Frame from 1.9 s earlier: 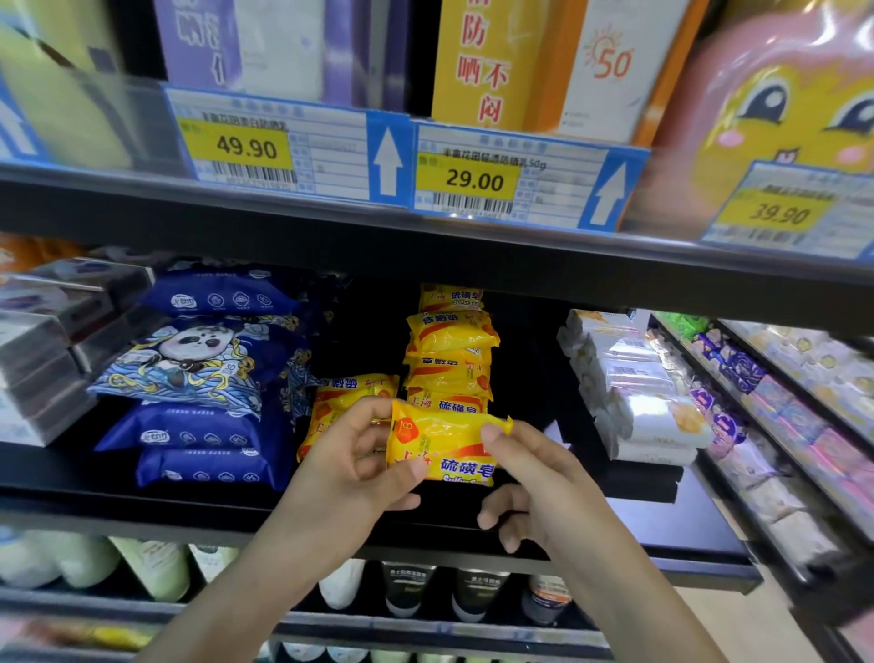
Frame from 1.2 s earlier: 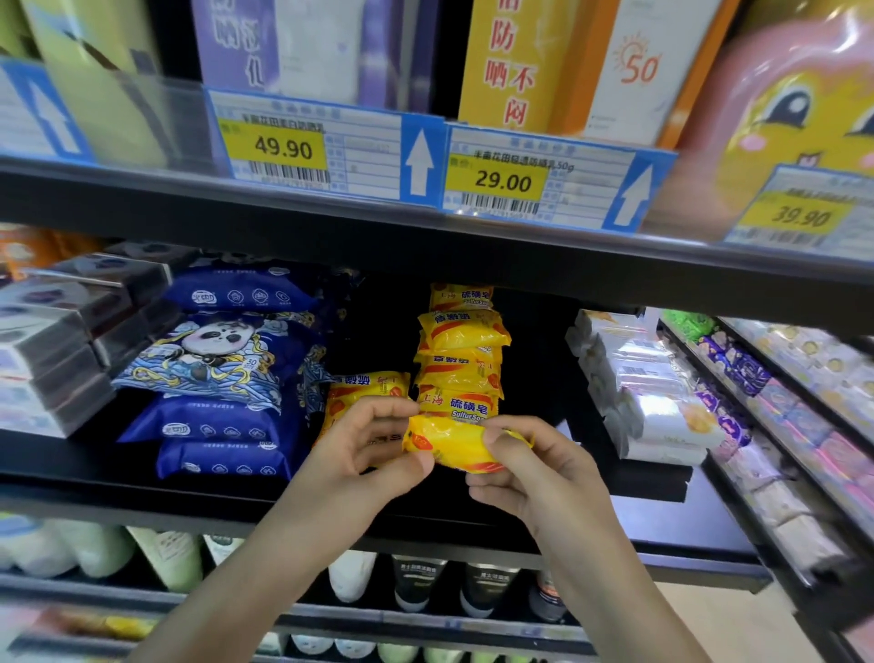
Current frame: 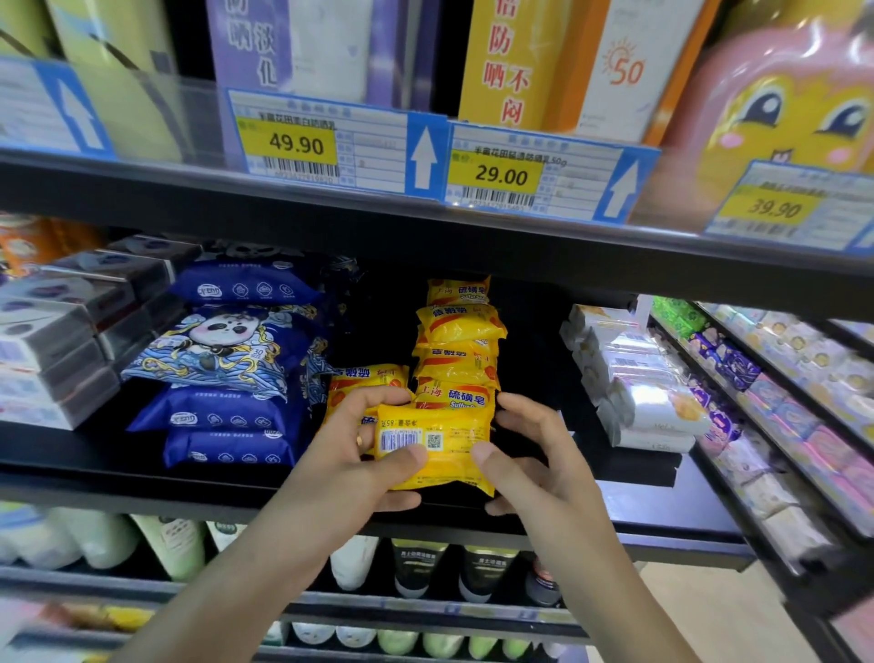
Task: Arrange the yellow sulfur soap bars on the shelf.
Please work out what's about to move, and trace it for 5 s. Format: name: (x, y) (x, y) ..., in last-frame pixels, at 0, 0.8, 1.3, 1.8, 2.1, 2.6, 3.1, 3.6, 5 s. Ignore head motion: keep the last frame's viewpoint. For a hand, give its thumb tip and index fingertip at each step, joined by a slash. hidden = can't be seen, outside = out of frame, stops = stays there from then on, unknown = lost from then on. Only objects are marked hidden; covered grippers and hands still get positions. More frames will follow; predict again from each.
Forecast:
yellow sulfur soap bar: (434, 447) (445, 455) (449, 456) (445, 469) (446, 468) (419, 445) (367, 382) stops
yellow sulfur soap bar: (455, 396) (455, 396) (455, 396) (455, 396) (455, 396) (455, 396) (455, 396) (439, 392) (469, 428)
left hand: (421, 448)/(411, 396) (437, 475)/(438, 432) (379, 413)/(409, 437) (443, 467)/(436, 453) (435, 460)/(435, 446) (400, 439)/(392, 421) (364, 461)/(377, 447) (384, 456)/(397, 441) (407, 411)/(416, 414)
right hand: (471, 442)/(496, 394) (470, 428)/(452, 432) (486, 447)/(465, 431) (459, 489)/(473, 402) (457, 504)/(480, 394) (415, 479)/(405, 409) (370, 395)/(363, 357) (453, 396)/(452, 372) (482, 468)/(482, 415)

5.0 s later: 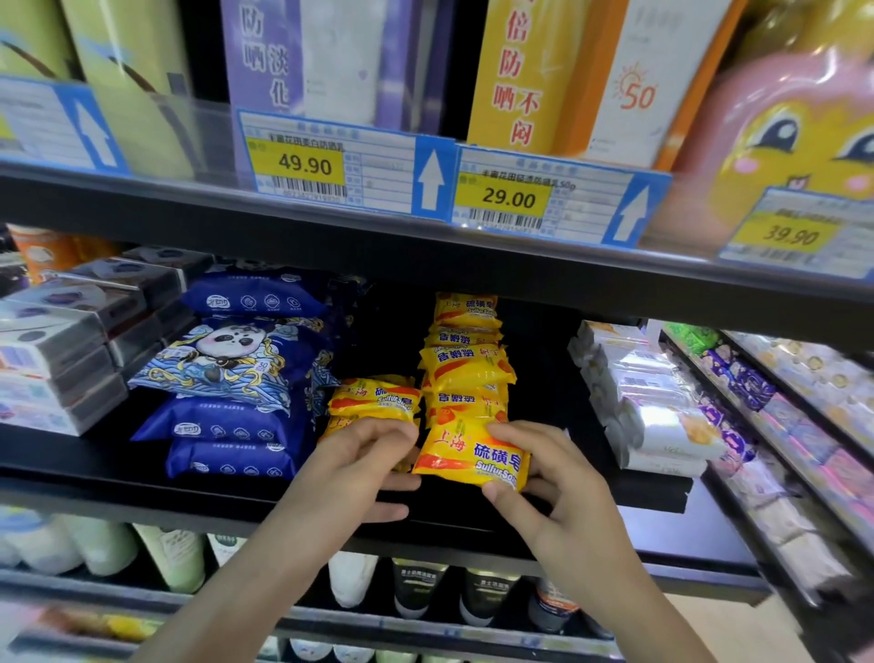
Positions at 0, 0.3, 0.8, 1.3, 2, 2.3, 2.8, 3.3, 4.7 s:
yellow sulfur soap bar: (472, 450) (456, 469) (456, 459) (467, 463) (467, 483) (465, 483) (464, 476) (471, 473) (468, 494)
left hand: (410, 428)/(420, 430) (441, 449)/(441, 443) (439, 452)/(440, 421) (450, 471)/(458, 439) (402, 462)/(414, 424) (433, 436)/(426, 443) (445, 475)/(448, 454) (450, 484)/(456, 446) (444, 481)/(424, 457)
right hand: (486, 488)/(486, 434) (470, 504)/(467, 440) (504, 440)/(515, 406) (512, 416)/(460, 456) (486, 496)/(483, 451) (484, 503)/(485, 451) (480, 506)/(503, 413) (527, 422)/(471, 459) (476, 505)/(508, 412)

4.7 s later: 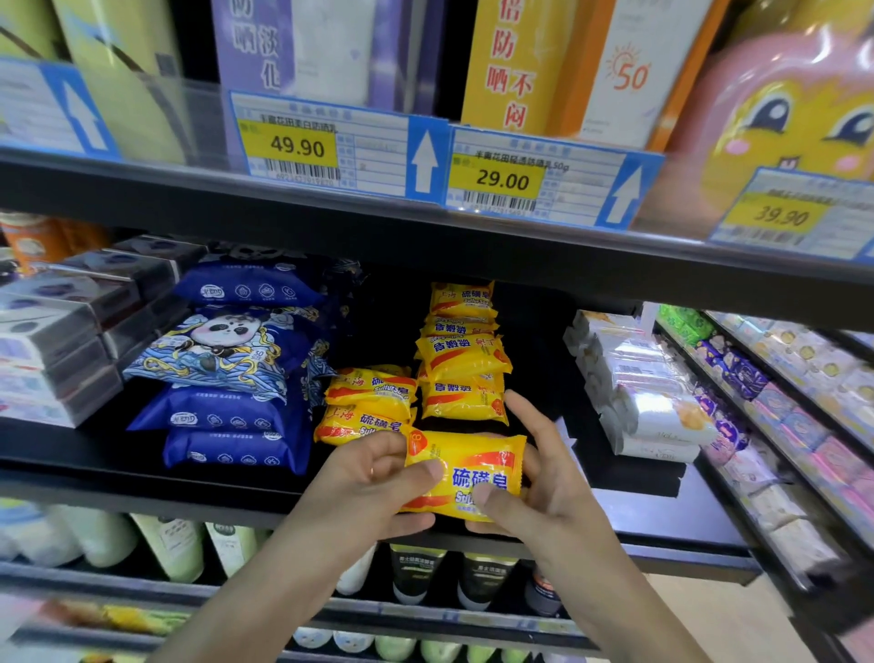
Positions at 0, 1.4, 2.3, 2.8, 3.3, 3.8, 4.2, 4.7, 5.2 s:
yellow sulfur soap bar: (463, 474) (314, 464) (368, 441) stops
yellow sulfur soap bar: (463, 358) (463, 358) (461, 356) (453, 398) (460, 431) (452, 439) (459, 426) (458, 423) (463, 442)
left hand: (440, 468)/(420, 445) (347, 487)/(358, 445) (372, 454)/(387, 420) (412, 390)/(421, 391) (457, 487)/(458, 389) (424, 465)/(447, 413) (436, 444)/(437, 400) (445, 453)/(429, 375) (431, 488)/(459, 388)
right hand: (472, 490)/(503, 398) (362, 480)/(359, 447) (474, 375)/(467, 329) (486, 419)/(480, 371) (493, 453)/(491, 412) (461, 482)/(488, 396) (480, 450)/(480, 399) (483, 421)/(478, 396) (488, 433)/(468, 439)

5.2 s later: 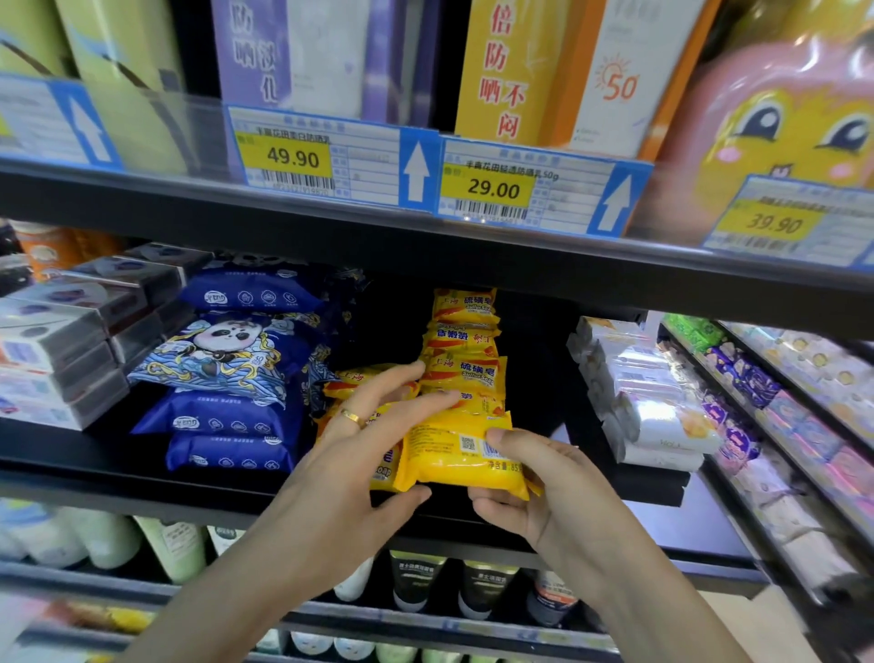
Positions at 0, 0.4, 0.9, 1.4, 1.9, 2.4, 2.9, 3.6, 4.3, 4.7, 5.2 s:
yellow sulfur soap bar: (460, 448) (461, 463) (465, 450) (483, 455) (603, 565) hidden hidden outside outside outside outside
left hand: (428, 494)/(455, 394) (426, 482)/(452, 435) (448, 488)/(445, 438) (467, 491)/(461, 441) (496, 490)/(514, 462) outside outside outside outside outside outside
right hand: (484, 440)/(465, 445) (482, 435)/(460, 447) (501, 466)/(488, 413) (507, 468)/(503, 424) (593, 598)/(609, 568) outside unknown

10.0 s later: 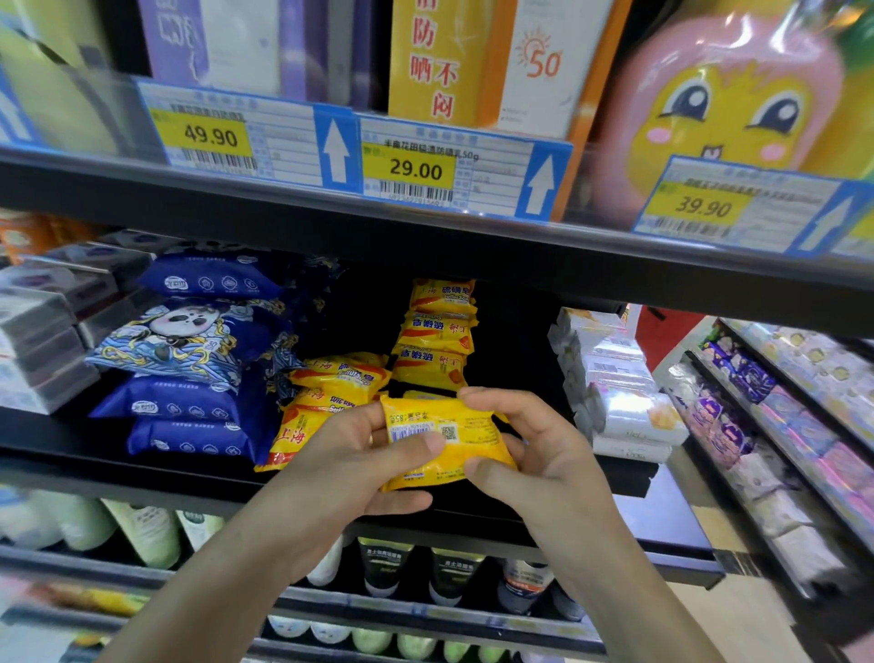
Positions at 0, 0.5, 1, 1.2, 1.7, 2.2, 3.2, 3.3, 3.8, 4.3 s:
yellow sulfur soap bar: (445, 440) (435, 426) (438, 433) (436, 439) (440, 431) (414, 435) (321, 401) (321, 399) (318, 408) (318, 408)
yellow sulfur soap bar: hidden hidden hidden hidden hidden hidden (438, 416) (440, 419) (474, 426) (473, 429)
left hand: (441, 433)/(447, 413) (427, 443)/(426, 401) (432, 453)/(441, 411) (426, 464)/(438, 405) (414, 400)/(393, 372) (391, 430)/(388, 413) (327, 458)/(342, 411) (331, 455)/(343, 405) (423, 422)/(409, 392) (466, 429)/(464, 406)
right hand: (467, 470)/(463, 402) (494, 416)/(482, 396) (459, 411)/(446, 407) (452, 434)/(454, 402) (458, 443)/(471, 387) (411, 481)/(407, 412) (443, 432)/(456, 378) (447, 442)/(463, 392) (484, 460)/(495, 409) (512, 439)/(523, 391)

